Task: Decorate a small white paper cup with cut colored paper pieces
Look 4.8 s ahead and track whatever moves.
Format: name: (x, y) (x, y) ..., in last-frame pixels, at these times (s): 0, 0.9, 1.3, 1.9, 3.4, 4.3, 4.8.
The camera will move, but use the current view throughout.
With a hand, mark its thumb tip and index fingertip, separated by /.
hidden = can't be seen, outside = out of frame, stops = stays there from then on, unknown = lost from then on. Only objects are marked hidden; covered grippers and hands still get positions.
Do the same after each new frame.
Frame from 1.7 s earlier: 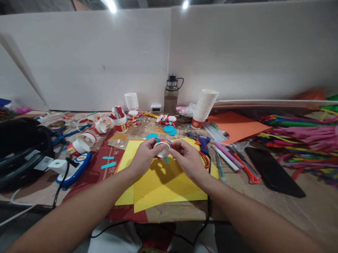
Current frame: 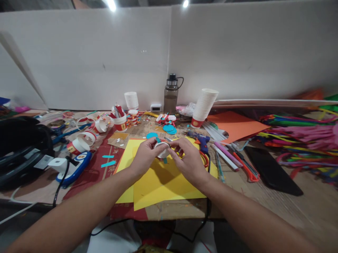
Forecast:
white paper cup base with teal strips: (163, 150) (169, 147) stops
right hand: (170, 149)/(168, 147) (175, 144)/(175, 144) (174, 144)/(176, 144) (174, 144)/(173, 141) (175, 142)/(177, 143) (173, 142)/(175, 143) (171, 144)/(175, 145)

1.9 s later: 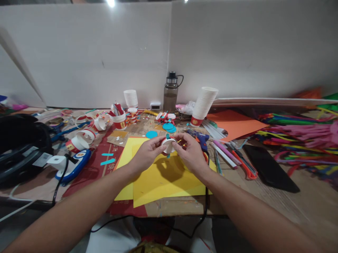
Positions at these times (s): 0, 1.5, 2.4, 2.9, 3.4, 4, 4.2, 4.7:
left hand: (169, 145)/(171, 139) (167, 143)/(167, 141) (167, 141)/(165, 143) (166, 141)/(164, 144) (165, 140)/(166, 142) stops

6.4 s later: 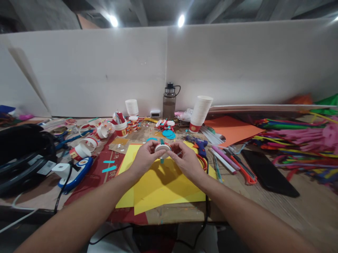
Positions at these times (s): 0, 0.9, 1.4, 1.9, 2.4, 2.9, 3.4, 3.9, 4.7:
white paper cup base with teal strips: (163, 150) (151, 139) (149, 138) (150, 142) (157, 150) (160, 154) (146, 147) (147, 148) (151, 139)
blue hot glue gun: (200, 144) (198, 142) (200, 138) (198, 133) (211, 129) (203, 134) (205, 136) (206, 147) (181, 135)
scissors with red and yellow handles: (202, 163) (202, 163) (202, 163) (202, 163) (202, 163) (202, 163) (202, 163) (179, 165) (174, 166)
yellow paper sheet: (168, 181) (168, 181) (168, 181) (168, 181) (168, 181) (168, 181) (168, 181) (160, 175) (158, 174)
yellow paper sheet: (127, 197) (127, 197) (127, 197) (127, 197) (127, 197) (127, 197) (127, 197) (150, 207) (151, 208)
left hand: (166, 150)/(161, 147) (151, 137)/(150, 136) (149, 135)/(148, 135) (153, 139)/(150, 138) (160, 146)/(157, 146) (164, 152)/(160, 150) (150, 145)/(147, 143) (150, 146)/(148, 144) (153, 137)/(151, 135)
right hand: (168, 151)/(169, 149) (196, 147)/(202, 141) (198, 145)/(200, 147) (196, 145)/(198, 139) (203, 135)/(209, 132) (197, 140)/(202, 137) (198, 145)/(203, 141) (199, 155)/(203, 152) (175, 142)/(176, 135)

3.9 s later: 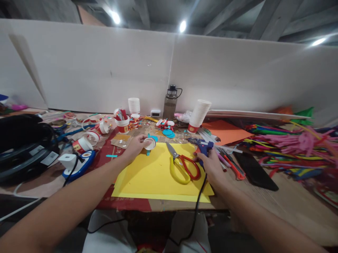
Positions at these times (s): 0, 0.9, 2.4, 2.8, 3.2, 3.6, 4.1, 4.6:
white paper cup base with teal strips: (149, 144) (154, 136) stops
blue hot glue gun: (203, 146) (184, 133) (176, 134) (176, 134) (176, 133) (179, 133) (177, 133) (176, 134)
left hand: (153, 142)/(150, 141) (156, 134)/(154, 133) (156, 134)/(154, 130) (156, 133)/(154, 130) (156, 133)/(153, 130) (155, 133)/(153, 129) (156, 135)/(153, 131) (157, 136)/(155, 132)
right hand: (197, 152)/(201, 150) (178, 139)/(178, 134) (174, 143)/(174, 135) (174, 143)/(174, 136) (174, 143)/(174, 135) (175, 142)/(176, 139) (175, 143)/(175, 138) (174, 145)/(172, 137)

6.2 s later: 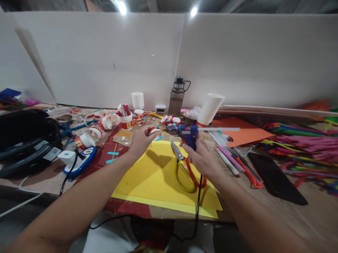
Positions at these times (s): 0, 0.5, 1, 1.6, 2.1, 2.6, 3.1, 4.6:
white paper cup base with teal strips: (155, 134) (158, 136) (160, 137) (165, 137) (167, 139) (168, 140) stops
blue hot glue gun: (189, 134) (208, 131) (206, 135) (204, 140) stops
left hand: (158, 133)/(156, 128) (161, 134)/(158, 128) (162, 136)/(156, 130) (166, 135)/(161, 130) (168, 137)/(163, 132) (169, 138)/(165, 134) (169, 138)/(165, 135) (170, 140)/(166, 137)
right hand: (182, 144)/(181, 134) (204, 136)/(203, 136) unknown

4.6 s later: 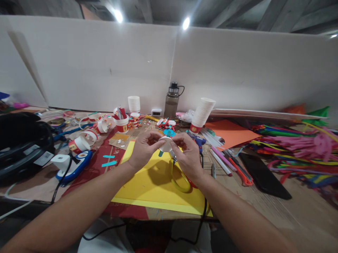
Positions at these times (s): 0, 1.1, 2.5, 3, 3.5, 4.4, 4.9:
white paper cup base with teal strips: (166, 144) (167, 146) (168, 149) (168, 152) stops
left hand: (166, 141)/(162, 139) (167, 145)/(163, 139) (168, 146)/(164, 142) (169, 148)/(163, 145) stops
right hand: (172, 142)/(171, 143) (173, 145)/(173, 145) (172, 145)/(175, 146) (173, 149)/(174, 147) (172, 148)/(174, 147) (175, 149)/(176, 150) (175, 148)/(176, 150)

